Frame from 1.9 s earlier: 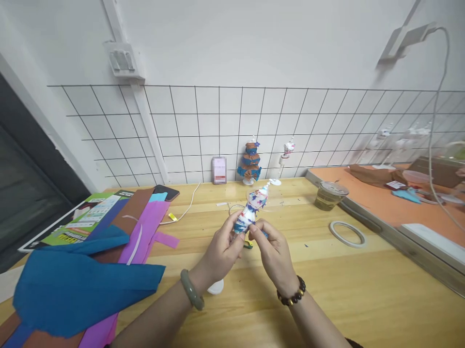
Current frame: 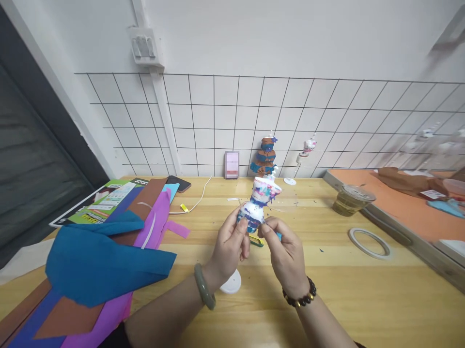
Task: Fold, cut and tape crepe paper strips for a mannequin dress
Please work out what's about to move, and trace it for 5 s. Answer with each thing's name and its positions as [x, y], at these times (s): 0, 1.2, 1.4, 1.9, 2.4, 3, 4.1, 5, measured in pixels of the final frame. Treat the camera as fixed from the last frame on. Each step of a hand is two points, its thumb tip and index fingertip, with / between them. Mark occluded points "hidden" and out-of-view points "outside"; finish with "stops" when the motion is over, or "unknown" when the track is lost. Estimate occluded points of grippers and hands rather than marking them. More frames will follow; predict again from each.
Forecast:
small white mannequin with blue paper remnants: [252, 216] [246, 219] [215, 199] [212, 189] [216, 195] [220, 200] [232, 206] [229, 204]
purple and white tape scrap: [262, 223] [276, 228] [284, 229] [274, 216] [266, 212] [269, 215] [267, 222] [268, 217]
left hand: [247, 219]/[248, 207] [239, 216]/[257, 220] [219, 205]/[239, 195] [205, 190]/[219, 193] [210, 193]/[216, 202] [214, 198]/[219, 207] [226, 204]/[233, 208] [224, 203]/[229, 210]
right hand: [264, 227]/[264, 239] [286, 233]/[292, 249] [291, 233]/[297, 250] [278, 215]/[282, 218] [265, 219]/[265, 213] [266, 221]/[269, 220] [262, 230]/[268, 223] [266, 218]/[277, 218]

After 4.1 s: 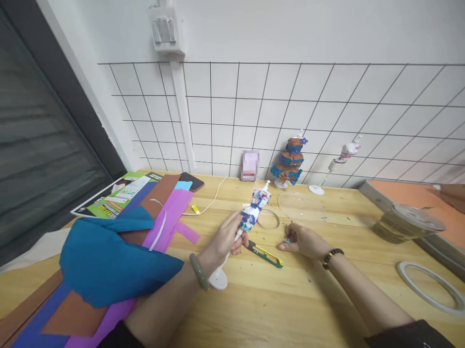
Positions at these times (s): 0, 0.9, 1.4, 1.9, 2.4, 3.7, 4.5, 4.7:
left hand: [242, 216]/[250, 219] [241, 213]/[246, 222] [241, 215]/[247, 224] [242, 215]/[246, 226] [242, 214]/[247, 223] [239, 212]/[248, 232] [239, 215]/[241, 249] [237, 210]/[253, 221]
right hand: [281, 246]/[288, 238] [286, 232]/[299, 233] [288, 232]/[304, 235] [292, 234]/[294, 236] [288, 227]/[290, 233] [264, 235]/[275, 254] [254, 218]/[254, 222] [262, 216]/[262, 223]

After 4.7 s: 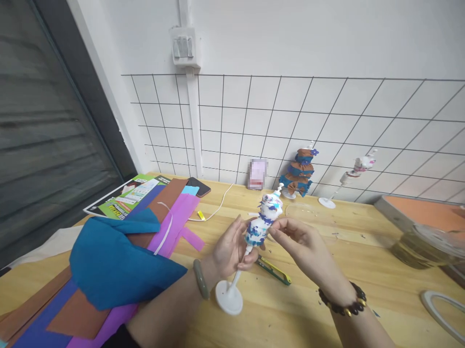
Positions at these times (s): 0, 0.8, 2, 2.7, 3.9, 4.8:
small white mannequin with blue paper remnants: [256, 231] [235, 216] [242, 223] [246, 225] [247, 217] [255, 223]
left hand: [244, 219]/[260, 231] [228, 209]/[239, 222] [237, 216]/[247, 229] [240, 217]/[250, 234] [235, 211]/[248, 206] [247, 216]/[255, 227]
right hand: [271, 228]/[271, 235] [272, 244]/[275, 252] [316, 271]/[304, 266] [298, 249]/[300, 253] [252, 236]/[253, 231] [261, 239]/[258, 241]

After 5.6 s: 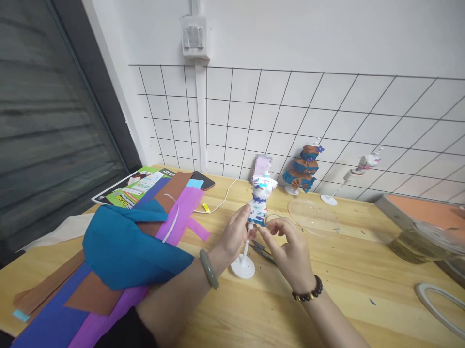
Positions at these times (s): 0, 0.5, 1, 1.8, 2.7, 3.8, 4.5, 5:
small white mannequin with blue paper remnants: [257, 213] [248, 210] [256, 214] [257, 218] [247, 211] [253, 216] [266, 208] [269, 206]
small teal crepe paper strip: [260, 223] [260, 222] [263, 227] [263, 231] [279, 222] [303, 247] stops
left hand: [252, 204]/[259, 215] [237, 199]/[250, 213] [247, 205]/[254, 217] [247, 206]/[256, 222] [236, 199]/[249, 216] [244, 205]/[257, 225] [257, 211]/[262, 205] [276, 231]/[268, 235]
right hand: [265, 230]/[267, 231] [268, 229]/[263, 232] [265, 232]/[261, 235] [266, 230]/[263, 235] [290, 224]/[286, 226] [309, 250]/[317, 265] [254, 249]/[253, 263] [262, 248]/[256, 259]

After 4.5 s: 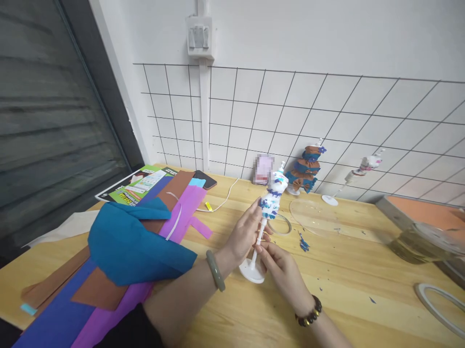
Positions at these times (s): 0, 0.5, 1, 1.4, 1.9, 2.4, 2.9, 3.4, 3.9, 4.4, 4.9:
small white mannequin with blue paper remnants: [270, 207] [272, 205] [274, 206] [271, 204] [269, 203] [262, 202] [240, 211] [240, 214] [244, 210] [262, 199] [246, 192]
left hand: [261, 210]/[265, 204] [279, 229]/[271, 233] [279, 228]/[271, 231] [277, 226]/[273, 231] [277, 228]/[270, 225] [260, 207]/[263, 210] [238, 190]/[241, 194] [243, 195]/[240, 198] [231, 189]/[244, 187] [268, 232]/[264, 229] [245, 213]/[245, 212]
right hand: [257, 247]/[256, 260] [266, 246]/[259, 256] [260, 249]/[257, 257] [261, 250]/[258, 256] [261, 249]/[255, 249] [262, 249]/[253, 247] [249, 260]/[240, 260] [251, 260]/[239, 261] [254, 258]/[242, 254] [265, 247]/[254, 242] [262, 249]/[266, 258]

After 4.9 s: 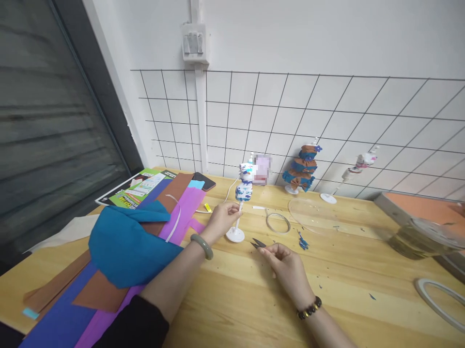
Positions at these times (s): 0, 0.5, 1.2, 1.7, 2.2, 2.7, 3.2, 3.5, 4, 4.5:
small white mannequin with blue paper remnants: [243, 192] [245, 193] [288, 227] [285, 224] [287, 228] [280, 221] [286, 227] stops
left hand: [243, 213]/[243, 212] [244, 213]/[245, 211] [264, 241]/[267, 242] [263, 239]/[265, 242] [264, 240]/[265, 243] [259, 235]/[261, 239] [264, 241]/[265, 243] stops
right hand: [260, 248]/[265, 257] [262, 246]/[270, 268] [311, 226]/[316, 231] [311, 230]/[306, 236] [303, 227]/[299, 232] [305, 233]/[305, 240] [305, 227]/[301, 233] [305, 231]/[305, 240] [313, 227]/[307, 235] [318, 234]/[317, 240]

